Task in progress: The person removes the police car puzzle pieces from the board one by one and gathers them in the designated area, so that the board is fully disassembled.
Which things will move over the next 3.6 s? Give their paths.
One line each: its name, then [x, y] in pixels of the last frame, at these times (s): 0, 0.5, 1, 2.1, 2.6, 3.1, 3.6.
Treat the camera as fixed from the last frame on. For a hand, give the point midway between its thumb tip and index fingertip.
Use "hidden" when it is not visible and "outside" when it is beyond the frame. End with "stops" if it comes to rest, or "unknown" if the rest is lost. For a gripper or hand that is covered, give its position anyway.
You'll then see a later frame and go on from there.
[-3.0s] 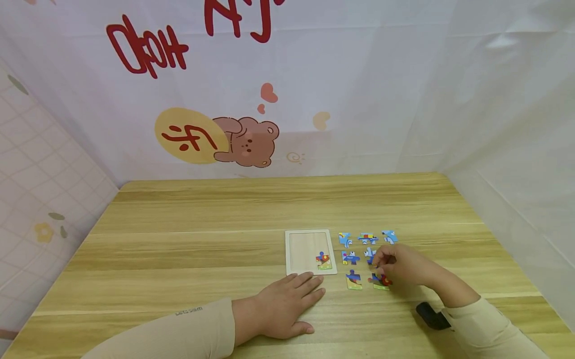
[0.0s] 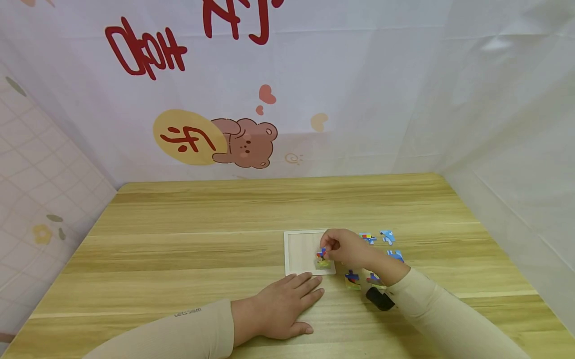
blue, red and green corner puzzle piece: [323, 258] [348, 251] [375, 253] [402, 278] [403, 280] [405, 281] hidden
right hand: [324, 256] [347, 247] [376, 248] [402, 273] [403, 276] [405, 277] unknown

